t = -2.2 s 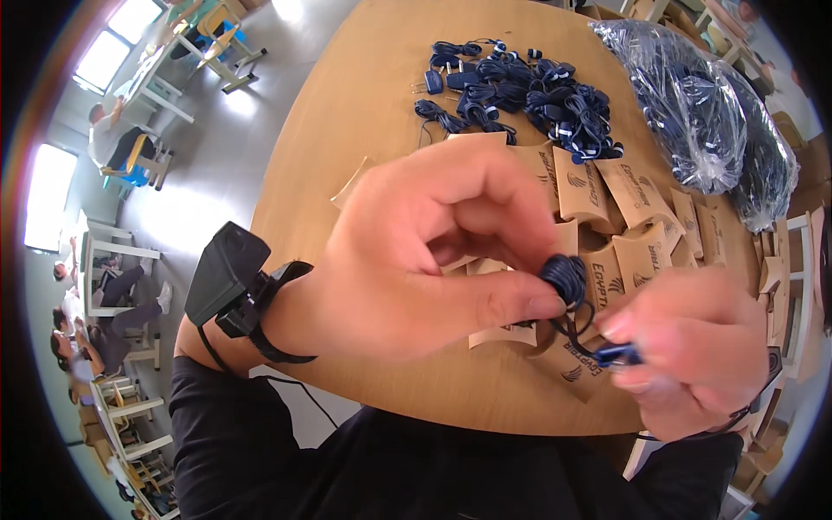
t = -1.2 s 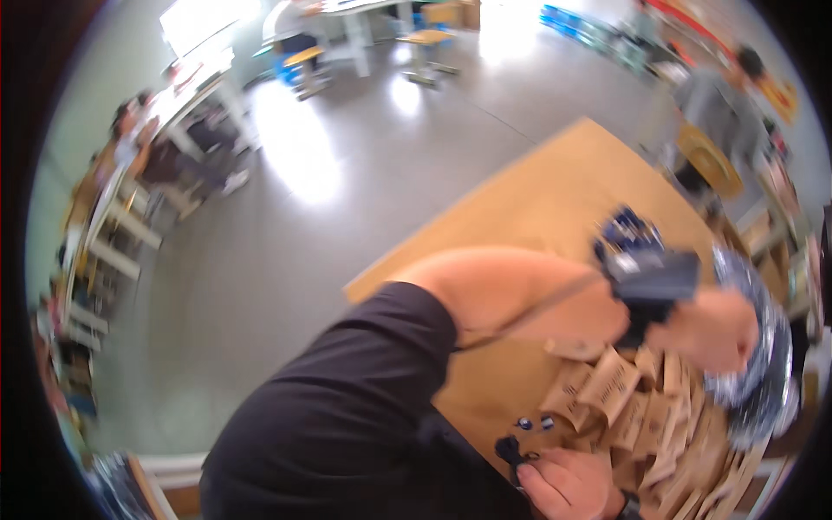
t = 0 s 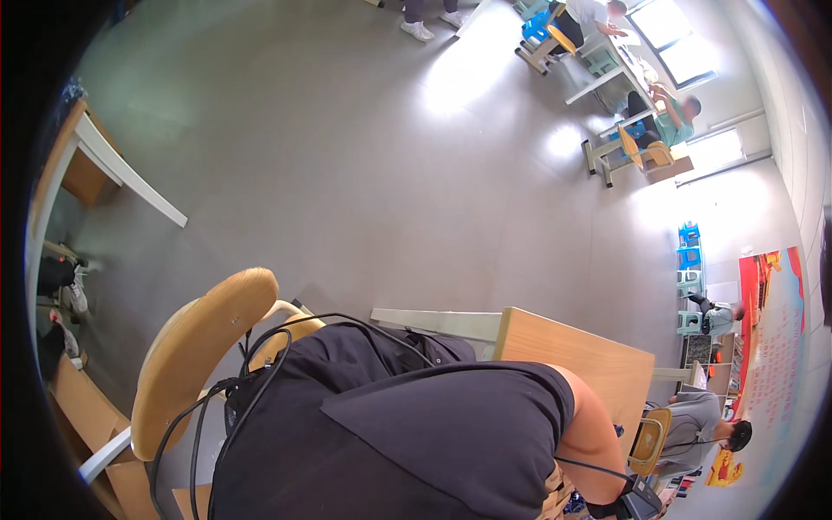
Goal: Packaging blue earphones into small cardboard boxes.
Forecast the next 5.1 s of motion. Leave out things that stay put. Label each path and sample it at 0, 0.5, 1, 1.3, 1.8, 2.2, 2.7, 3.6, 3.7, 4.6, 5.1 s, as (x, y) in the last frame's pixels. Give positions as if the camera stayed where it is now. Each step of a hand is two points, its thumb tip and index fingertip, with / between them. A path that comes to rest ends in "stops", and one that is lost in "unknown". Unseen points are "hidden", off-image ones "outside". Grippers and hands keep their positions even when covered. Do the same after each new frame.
coiled blue earphones: hidden hidden hidden (491, 512) hidden hidden hidden outside outside outside outside
small brown cardboard pillow box: hidden hidden hidden hidden hidden hidden hidden outside outside outside (581, 498)
left hand: outside outside outside outside outside outside outside outside outside outside (576, 501)/(585, 502)
right hand: outside/(517, 515) outside/(525, 515) outside/(517, 517) outside (457, 519)/(463, 519) (447, 510)/(457, 507) (457, 497)/(464, 485) outside outside outside outside

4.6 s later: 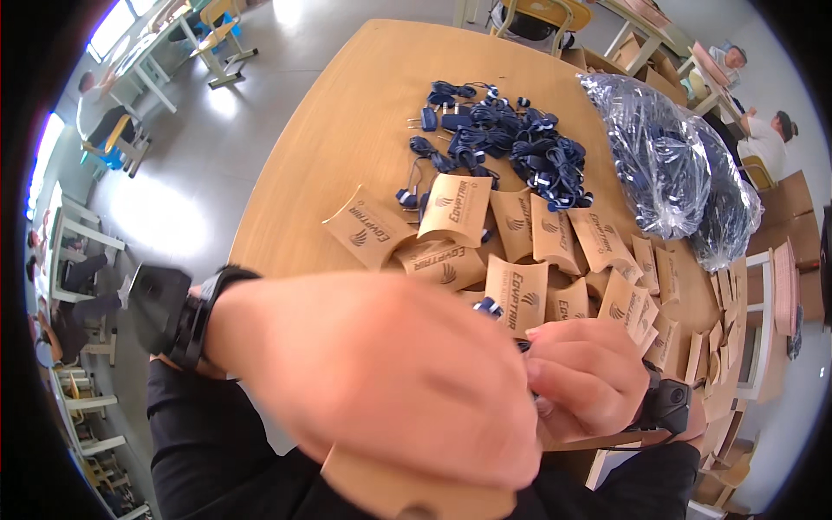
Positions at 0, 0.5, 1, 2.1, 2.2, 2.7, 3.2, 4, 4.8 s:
coiled blue earphones: (519, 344) (625, 370) (617, 440) (548, 399) (552, 402) (542, 398) (541, 375) hidden hidden
small brown cardboard pillow box: (416, 489) (469, 292) (525, 346) (527, 383) (535, 383) (547, 375) (513, 378) hidden hidden
left hand: (471, 462)/(515, 450) (474, 306)/(492, 276) (486, 349)/(514, 321) (509, 370)/(514, 345) (506, 372)/(510, 347) (508, 401)/(519, 363) (498, 425)/(537, 355) (386, 356)/(429, 287) (397, 398)/(429, 348)
right hand: (527, 376)/(527, 362) (600, 425)/(671, 381) (571, 481)/(669, 432) (554, 419)/(550, 395) (552, 419)/(554, 401) (546, 465)/(547, 386) (497, 401)/(511, 385) (456, 369)/(460, 357) (351, 345)/(344, 280)

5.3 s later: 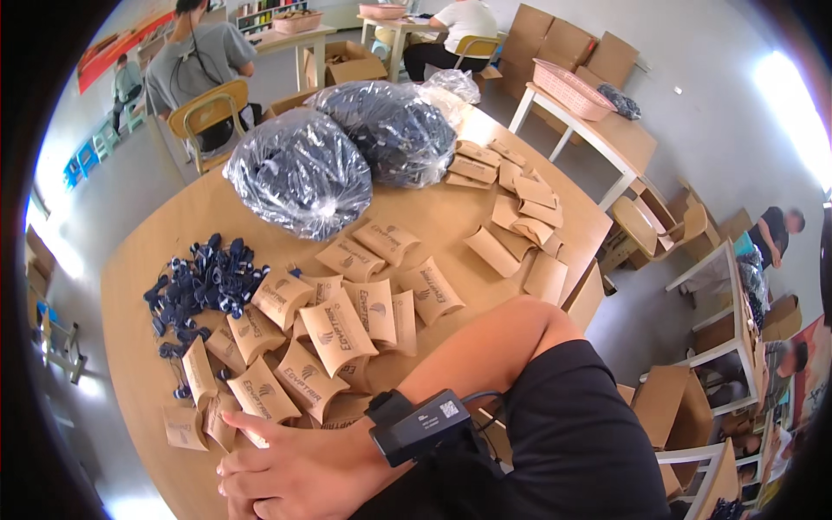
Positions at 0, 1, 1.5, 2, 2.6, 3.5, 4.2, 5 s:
small brown cardboard pillow box: hidden (288, 479) (285, 476) (274, 500) hidden hidden hidden hidden
left hand: (298, 504)/(281, 478) (306, 484)/(275, 453) (303, 482)/(277, 455) (307, 498)/(269, 463) (259, 484)/(239, 460) (255, 487)/(230, 451) stops
right hand: outside/(275, 512) (304, 468)/(276, 467) (289, 477)/(272, 472) (285, 488)/(281, 483) (272, 505)/(265, 496) (261, 509)/(249, 493) (271, 509)/(258, 492) (263, 499)/(260, 478)

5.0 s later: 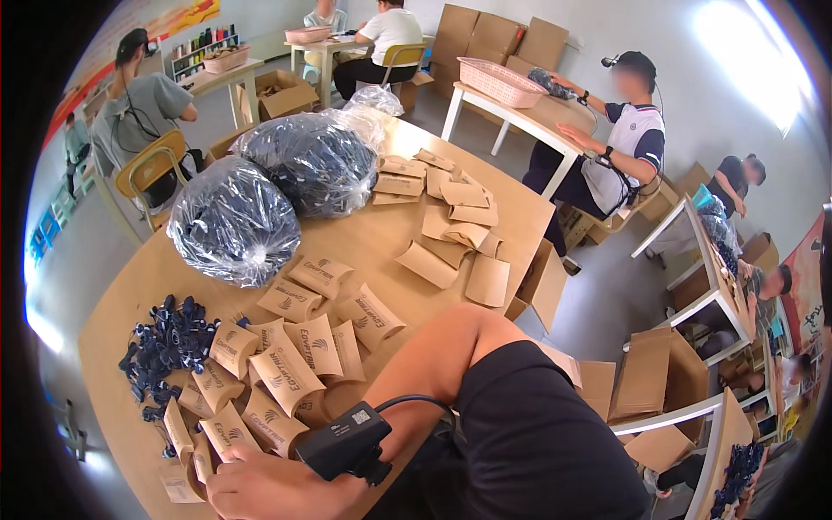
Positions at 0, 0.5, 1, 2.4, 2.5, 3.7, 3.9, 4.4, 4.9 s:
small brown cardboard pillow box: hidden hidden hidden (239, 515) (240, 510) (261, 493) (265, 499) (275, 514) outside
left hand: outside/(224, 493) (234, 517)/(215, 489) (234, 511)/(229, 495) outside/(223, 512) (259, 518)/(227, 502) (260, 509)/(249, 505) (271, 509)/(254, 501) outside/(237, 492) outside/(236, 497)
right hand: outside/(248, 517) (238, 518)/(236, 506) (247, 509)/(244, 505) (252, 516)/(233, 507) (258, 504)/(238, 497) (271, 489)/(249, 491) (273, 486)/(247, 490) outside outside

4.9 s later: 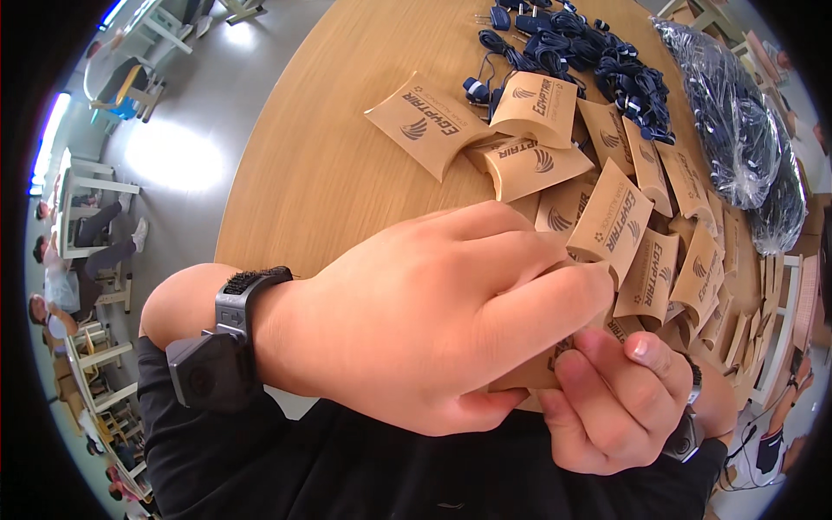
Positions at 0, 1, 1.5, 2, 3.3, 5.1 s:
small brown cardboard pillow box: (539, 368) (514, 336) (492, 324) stops
left hand: (501, 378)/(595, 288) (517, 396)/(592, 262) unknown
right hand: (559, 399)/(556, 393) (534, 376)/(552, 319) (536, 357)/(550, 332) (559, 362)/(560, 358) (553, 375)/(560, 367) (546, 379)/(543, 381)

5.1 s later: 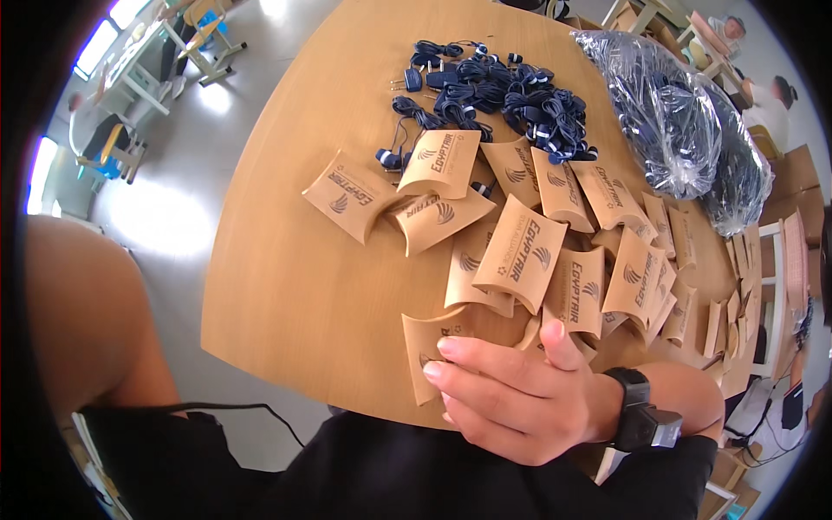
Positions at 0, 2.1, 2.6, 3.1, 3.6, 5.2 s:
right hand: (470, 400)/(471, 403) (462, 406)/(464, 396) (455, 398)/(449, 384) (459, 382)/(451, 363) (460, 392)/(460, 376) (474, 405)/(473, 402)

